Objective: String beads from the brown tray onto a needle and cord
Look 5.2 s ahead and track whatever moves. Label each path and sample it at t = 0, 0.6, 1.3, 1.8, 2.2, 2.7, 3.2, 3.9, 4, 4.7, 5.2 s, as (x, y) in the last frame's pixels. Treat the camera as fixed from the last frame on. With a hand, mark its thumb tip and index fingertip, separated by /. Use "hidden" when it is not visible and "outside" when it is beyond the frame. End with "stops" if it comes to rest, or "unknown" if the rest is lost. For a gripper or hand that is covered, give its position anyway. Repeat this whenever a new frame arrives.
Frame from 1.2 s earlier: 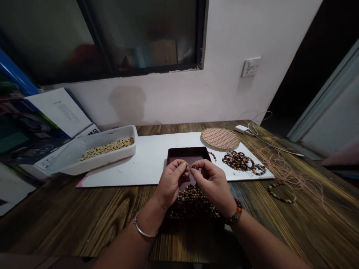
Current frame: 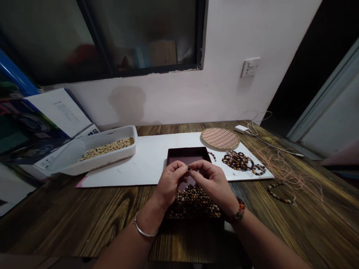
thin beading cord with needle: (188, 169) (189, 169) (191, 167) (190, 168) (191, 169) (190, 168) (194, 167) (178, 185) (176, 181) (181, 159) (177, 174)
left hand: (189, 166)/(187, 171) (189, 165)/(188, 170) (191, 165)/(188, 166) (183, 167)/(180, 163) (193, 166)/(190, 172) (185, 167)/(183, 168) (193, 167)/(193, 167) (167, 154)/(170, 160) (167, 156)/(170, 161) (171, 156)/(174, 161) (175, 155)/(178, 164)
right hand: (191, 171)/(188, 171) (192, 169)/(192, 167) (194, 167)/(193, 171) (195, 164)/(196, 169) (192, 167)/(190, 170) (196, 165)/(196, 170) (198, 160)/(198, 166) (193, 170)/(191, 171) (193, 173)/(190, 172) (191, 163)/(190, 161) (179, 180)/(178, 184)

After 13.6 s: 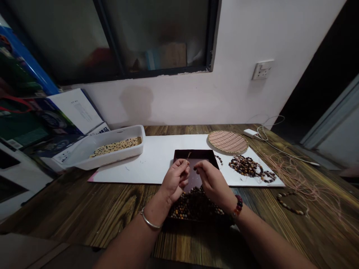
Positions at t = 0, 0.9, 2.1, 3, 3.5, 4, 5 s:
thin beading cord with needle: (189, 161) (191, 164) (193, 167) (195, 165) (190, 158) (180, 178) (184, 168)
dark brown bead: (195, 169) (196, 170) hidden hidden hidden hidden (188, 166)
left hand: (190, 161)/(185, 166) (191, 161)/(186, 166) (194, 163)/(192, 168) (196, 168)/(197, 165) (192, 163)/(187, 166) (172, 147)/(169, 149) (176, 156)/(173, 156)
right hand: (199, 169)/(194, 171) (200, 170)/(195, 172) (199, 168)/(193, 168) (197, 165)/(195, 165) (205, 161)/(203, 155) (201, 177)/(201, 180) (201, 160)/(199, 163)

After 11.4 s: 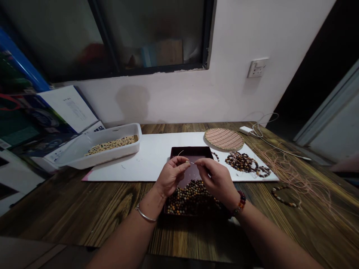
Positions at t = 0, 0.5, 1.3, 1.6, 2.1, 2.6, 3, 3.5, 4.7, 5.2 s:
thin beading cord with needle: (185, 158) (186, 158) (189, 158) (185, 157) (187, 156) (183, 158) (184, 158) (180, 158) (190, 167) (193, 160)
left hand: (192, 163)/(187, 162) (191, 164)/(189, 163) (194, 167)/(192, 166) (191, 163)/(188, 164) (187, 161)/(190, 161) (186, 160)/(191, 161) (188, 161)/(193, 163) (189, 158)/(192, 163) (193, 162)/(189, 172) (187, 160)/(187, 166)
right hand: (200, 167)/(194, 167) (200, 168)/(194, 168) (193, 166)/(195, 170) (193, 166)/(195, 170) (195, 164)/(196, 170) (195, 170)/(190, 172) (199, 168)/(195, 173) (197, 171)/(191, 170) (194, 168)/(190, 167) (201, 159)/(199, 161)

